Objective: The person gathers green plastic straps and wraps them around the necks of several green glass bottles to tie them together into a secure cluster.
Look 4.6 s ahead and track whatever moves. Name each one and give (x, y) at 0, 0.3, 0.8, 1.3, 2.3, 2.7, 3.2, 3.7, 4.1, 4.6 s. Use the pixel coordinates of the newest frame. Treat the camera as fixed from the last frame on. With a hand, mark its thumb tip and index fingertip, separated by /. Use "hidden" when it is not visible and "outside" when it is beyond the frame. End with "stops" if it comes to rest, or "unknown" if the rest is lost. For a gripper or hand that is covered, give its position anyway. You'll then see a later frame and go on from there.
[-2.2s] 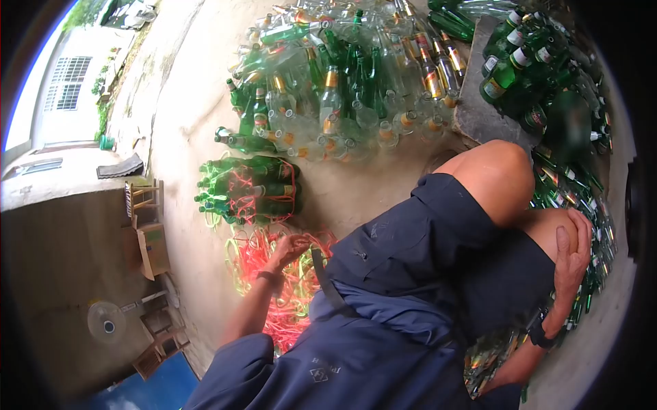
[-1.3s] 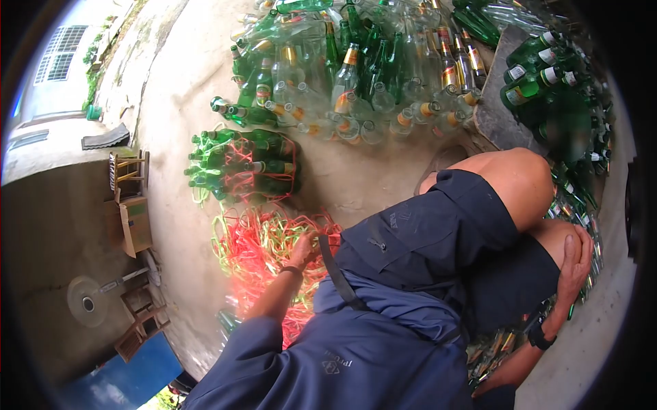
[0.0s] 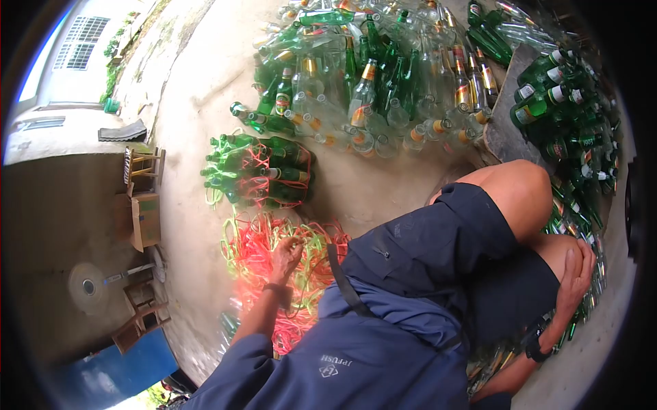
light green plastic strap: (300, 249) (297, 246) (292, 242) (416, 260) (489, 207) (478, 189) (508, 201) (526, 243) (563, 210) (571, 266)
left hand: (301, 245)/(301, 242) (291, 237)/(291, 234) (273, 254)/(279, 229) (408, 310)/(416, 315) (312, 199)/(308, 217) (305, 157)/(306, 182) (258, 135)/(253, 157) (316, 110)/(329, 118) (542, 276)/(552, 267) (484, 244)/(509, 208)
right hand: (576, 251)/(581, 240) (575, 252)/(581, 240) (570, 256)/(580, 232) (408, 286)/(409, 261) unknown

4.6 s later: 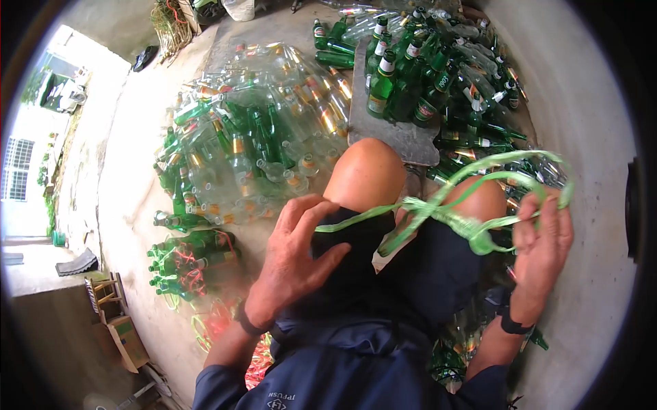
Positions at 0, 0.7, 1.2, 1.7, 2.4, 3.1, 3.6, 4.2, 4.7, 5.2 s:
light green plastic strap: (441, 210) (450, 203) (436, 229) (481, 224) (446, 210) (440, 199) (451, 181) (433, 211) (421, 174) (405, 214)
left hand: (340, 245)/(335, 206) (364, 258)/(366, 252) (356, 265)/(346, 266) (284, 260)/(282, 275) (343, 261)/(337, 265) (301, 248)/(299, 259) (361, 233)/(360, 236) (427, 210)/(414, 221) (290, 200)/(281, 228) (261, 248)/(259, 265)
right hand: (550, 201)/(535, 194) (436, 241)/(439, 225) (441, 245)/(441, 247) (601, 188)/(592, 193) (465, 216)/(460, 211) (568, 187)/(565, 189) (529, 191)/(530, 191) (440, 221)/(440, 212) (552, 146)/(542, 142) (565, 165)/(563, 162)

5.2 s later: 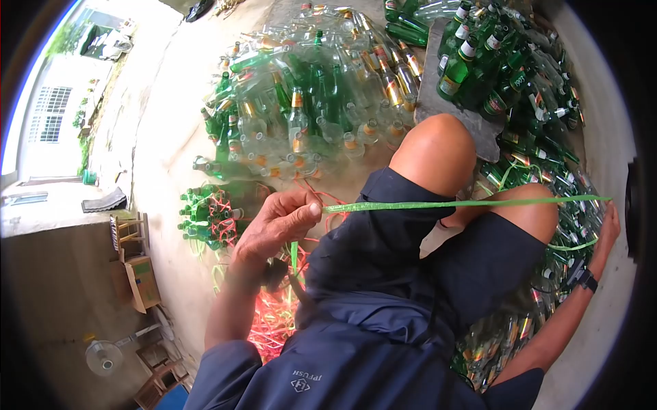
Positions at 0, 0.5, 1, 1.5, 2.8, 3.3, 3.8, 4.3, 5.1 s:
light green plastic strap: (462, 204) (411, 240) (462, 187) (478, 171) (522, 15) (495, 10) (513, 151) (517, 159) (521, 144)
left hand: (320, 206)/(312, 224) (401, 243)/(393, 242) (333, 238)/(327, 256) (322, 201)/(316, 224) outside (414, 2)/(415, 7) (426, 51)/(425, 58) (432, 72)/(431, 79) (446, 92)/(447, 99)
right hand: (609, 202)/(608, 199) (419, 258)/(424, 231) (555, 156)/(549, 156) (615, 160)/(612, 151) (596, 113)/(587, 110) (548, 62)/(540, 63) (519, 91)/(514, 94) (513, 112)/(508, 117) (514, 118)/(510, 124)

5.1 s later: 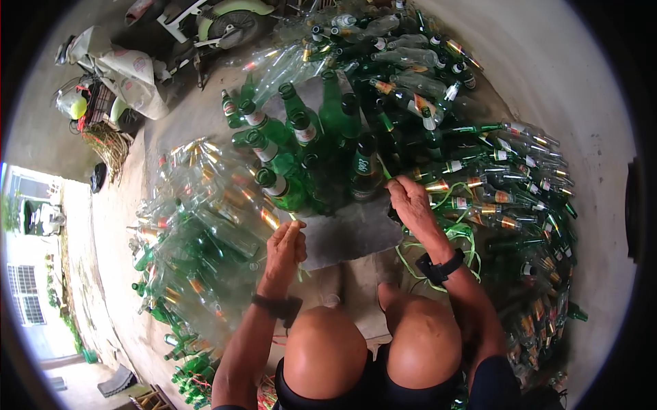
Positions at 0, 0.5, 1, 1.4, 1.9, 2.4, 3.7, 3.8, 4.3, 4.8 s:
light green plastic strap: (416, 210) (389, 211) (388, 225) (391, 207) (391, 206) (387, 212) (382, 204) (384, 203) (382, 199) (359, 204)
left hand: (297, 223)/(304, 227) (340, 224)/(348, 229) (377, 213)/(386, 216) (384, 205)/(396, 207) (385, 205)/(393, 210) (381, 213)/(383, 208) (382, 210)/(382, 214) (381, 206)/(382, 212) (380, 203)/(382, 210) (366, 202)/(368, 207)
right hand: (393, 182)/(393, 191) (390, 220)/(387, 228) (389, 245)/(385, 257) (393, 236)/(391, 253) (403, 203)/(395, 203) (403, 203)/(400, 212) (387, 201)/(382, 202) (388, 205)/(381, 205) (395, 200)/(404, 202) (394, 182)/(392, 180)

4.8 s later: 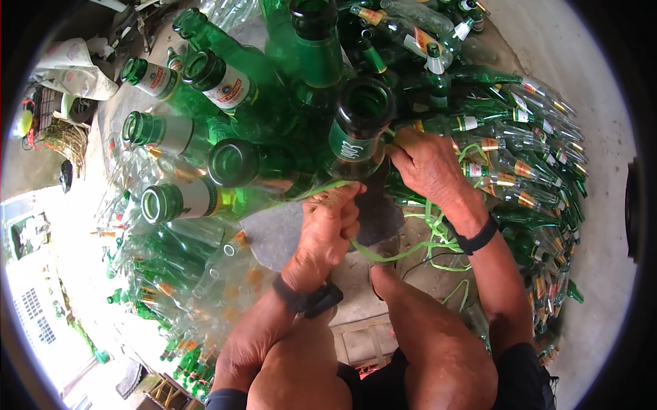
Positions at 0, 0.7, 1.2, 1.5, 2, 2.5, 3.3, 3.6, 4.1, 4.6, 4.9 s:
light green plastic strap: (344, 184) (337, 185) (333, 188) (335, 184) (337, 182) (338, 182) (338, 182) (345, 180) (359, 178) stops
left hand: (354, 181)/(357, 188) (356, 178)/(363, 183) (356, 179)/(363, 185) (356, 180)/(362, 188) (357, 175)/(360, 183) (355, 176)/(359, 183) (354, 177)/(358, 184) (359, 178)/(365, 178) (365, 177)/(377, 184) (365, 179)/(377, 186) (357, 182)/(366, 186)
right hand: (396, 151)/(392, 147) (377, 159)/(371, 143) (377, 168)/(384, 174) (377, 159)/(385, 171) (379, 150)/(385, 158) (378, 149)/(391, 157) (378, 148)/(385, 156) (388, 166)/(391, 175) (382, 205)/(391, 211) (370, 171)/(372, 173) (371, 171)/(372, 175)

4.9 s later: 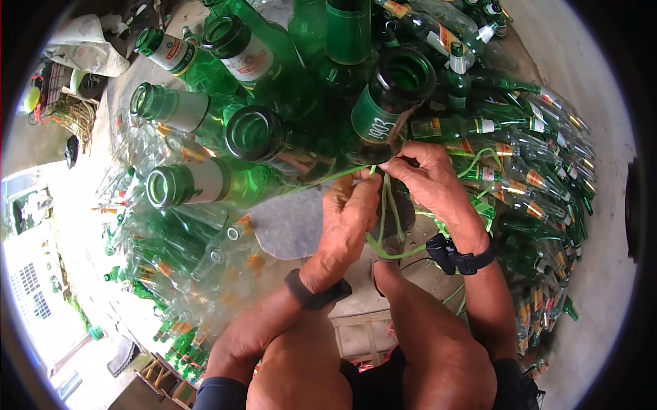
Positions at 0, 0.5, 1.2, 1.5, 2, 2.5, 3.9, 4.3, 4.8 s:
light green plastic strap: (374, 170) (376, 172) (374, 170) (373, 174) (390, 175) (387, 168) stops
right hand: (388, 163)/(388, 168) (385, 164)/(382, 173) (387, 163)/(383, 170) (385, 162)/(380, 169) (388, 166)/(381, 172) (388, 167)/(384, 172) (396, 175)/(396, 174) (395, 172)/(382, 171) (390, 169)/(381, 173)

